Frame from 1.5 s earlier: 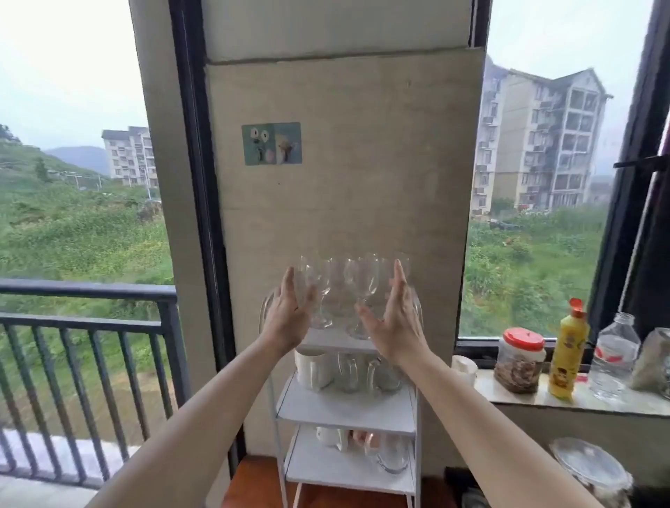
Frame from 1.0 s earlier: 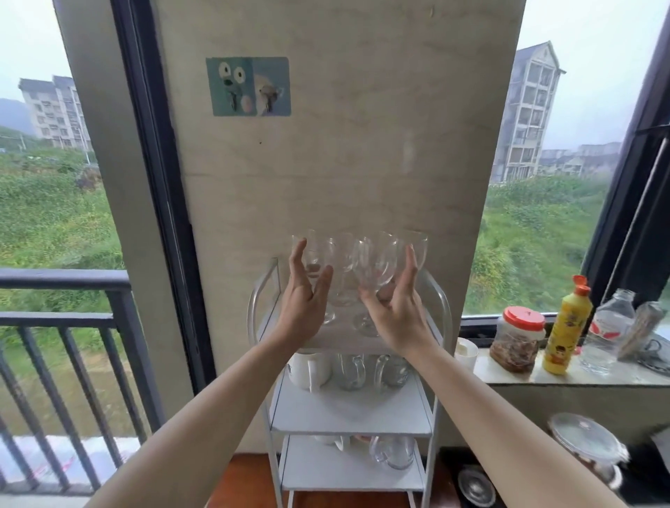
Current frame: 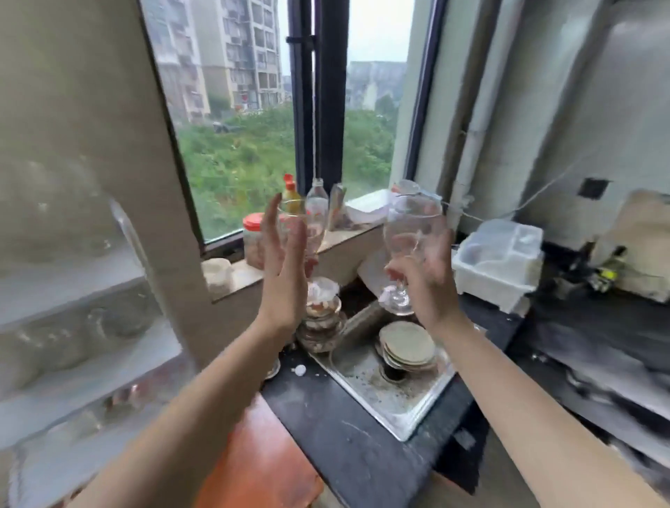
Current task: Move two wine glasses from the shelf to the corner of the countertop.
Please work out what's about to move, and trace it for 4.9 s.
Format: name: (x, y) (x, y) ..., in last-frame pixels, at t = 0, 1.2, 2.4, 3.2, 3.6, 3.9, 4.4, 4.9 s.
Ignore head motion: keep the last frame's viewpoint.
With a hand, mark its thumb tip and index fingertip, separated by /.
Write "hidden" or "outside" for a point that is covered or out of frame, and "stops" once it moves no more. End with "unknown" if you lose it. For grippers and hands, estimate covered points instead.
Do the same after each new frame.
small clear wine glass: (298, 239) outside outside outside outside outside stops
large clear wine glass: (410, 246) outside outside outside outside outside outside outside
left hand: (300, 222)/(282, 193) outside outside outside outside outside outside outside
right hand: (395, 259)/(419, 209) outside outside outside outside outside outside outside

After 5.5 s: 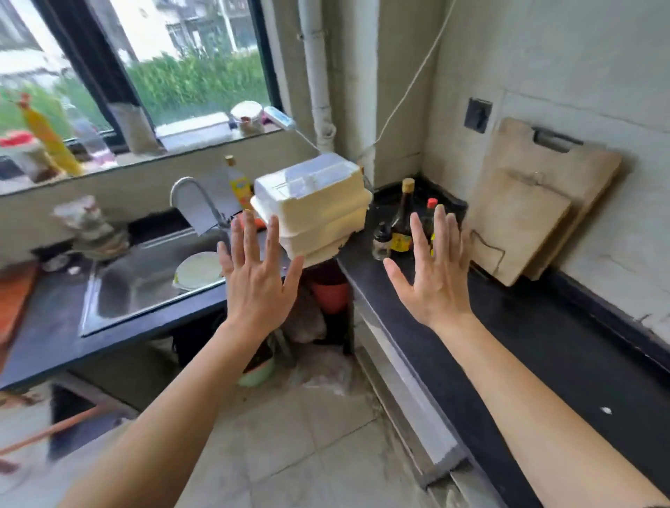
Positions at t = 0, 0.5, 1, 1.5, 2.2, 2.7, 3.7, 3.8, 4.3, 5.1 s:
small clear wine glass: hidden hidden hidden outside outside outside outside outside outside (302, 343)
large clear wine glass: hidden hidden hidden outside outside outside outside outside outside (281, 501)
left hand: (298, 259)/(272, 220) outside outside outside outside outside outside outside outside (286, 362)/(317, 301)
right hand: (388, 260)/(418, 214) (19, 272)/(23, 216) outside outside outside outside outside outside outside (294, 463)/(377, 493)

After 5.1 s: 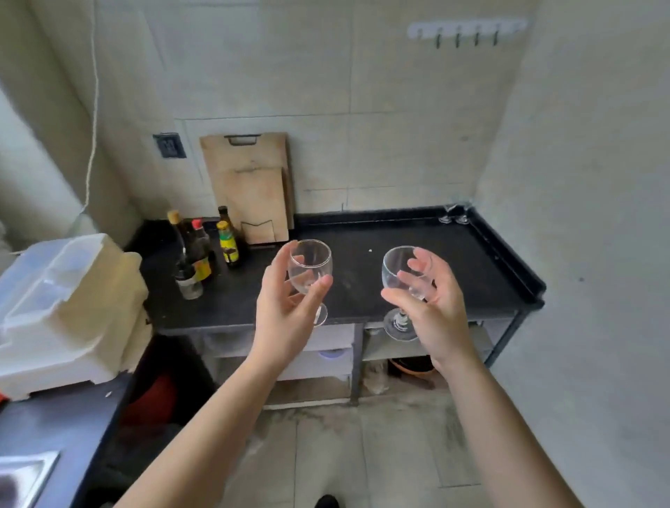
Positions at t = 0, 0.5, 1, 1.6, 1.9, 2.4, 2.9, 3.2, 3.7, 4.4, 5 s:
small clear wine glass: (311, 275) (429, 178) (462, 184) (457, 204) (454, 209) (456, 212) (455, 215) (455, 215) hidden hidden hidden
large clear wine glass: (405, 285) (485, 181) (517, 166) (484, 195) (478, 198) (476, 199) (479, 184) hidden hidden hidden hidden
left hand: (326, 276)/(297, 242) (437, 179)/(427, 152) (472, 182)/(461, 169) (465, 203)/(456, 194) (462, 207)/(450, 200) (463, 209)/(454, 202) (442, 153)/(436, 147) (410, 122)/(397, 106) (293, 176)/(252, 157) unknown
right hand: (385, 289)/(411, 248) (473, 190)/(499, 169) (498, 180)/(517, 160) (474, 204)/(483, 194) (468, 210)/(475, 198) (468, 209)/(474, 202) (479, 157)/(486, 150) (448, 122)/(454, 109) (319, 164)/(307, 135) unknown

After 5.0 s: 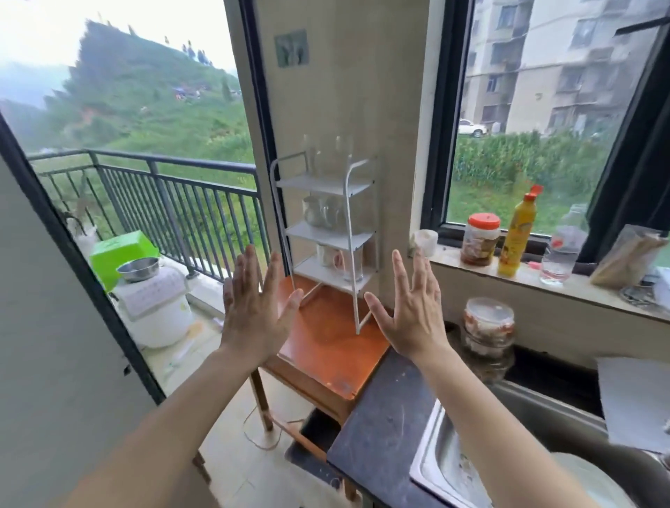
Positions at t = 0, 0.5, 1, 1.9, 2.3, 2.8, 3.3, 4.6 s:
small clear wine glass: (312, 154) (312, 154) (312, 154) (307, 146) (293, 124) (382, 201) outside hidden
small clear wine glass: (343, 156) (343, 156) (343, 156) (337, 141) (326, 121) (428, 251) hidden hidden
left hand: (297, 290)/(271, 250) (284, 208)/(264, 181) (293, 151)/(282, 134) (309, 131)/(305, 128) (287, 111)/(293, 102) (363, 196)/(392, 178) unknown
right hand: (369, 292)/(400, 252) (325, 207)/(346, 176) (321, 146)/(345, 119) (326, 131)/(351, 121) (316, 113)/(338, 96) (413, 240)/(450, 219) unknown

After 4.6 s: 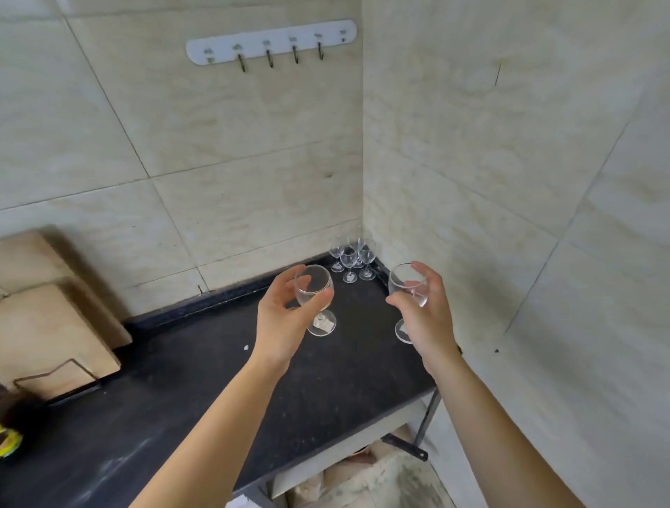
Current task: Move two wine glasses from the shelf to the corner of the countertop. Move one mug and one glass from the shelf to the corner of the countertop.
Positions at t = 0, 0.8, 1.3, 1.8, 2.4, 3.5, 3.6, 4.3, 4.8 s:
small clear wine glass: (316, 296) (345, 273) (355, 273) stops
small clear wine glass: (408, 295) (379, 267) (376, 271) stops
left hand: (331, 291)/(309, 265) (351, 271)/(341, 260) (359, 271)/(351, 261) (346, 258)/(333, 250) (193, 296)/(151, 286) unknown
right hand: (389, 296)/(408, 264) (365, 265)/(374, 256) (366, 271)/(373, 260) (374, 264)/(387, 250) (267, 260)/(267, 229) unknown

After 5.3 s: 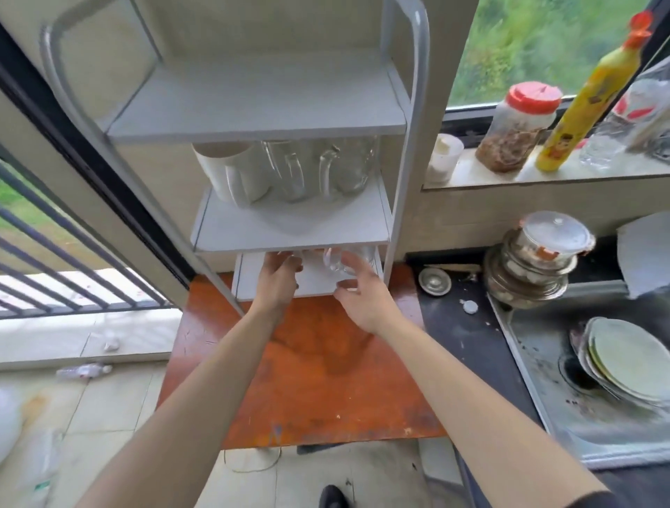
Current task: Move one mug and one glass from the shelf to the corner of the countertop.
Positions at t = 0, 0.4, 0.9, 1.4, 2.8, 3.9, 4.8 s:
white ceramic mug: (290, 257) (285, 264) (286, 312) (445, 356) hidden hidden hidden
clear glass with handle: (349, 261) (348, 263) (350, 316) (546, 406) hidden hidden hidden
left hand: (294, 261)/(293, 250) (273, 277)/(274, 270) (282, 345)/(292, 351) (422, 385)/(425, 401) unknown
right hand: (337, 287)/(338, 250) (324, 293)/(320, 262) (341, 362)/(352, 370) (531, 447)/(519, 453) unknown

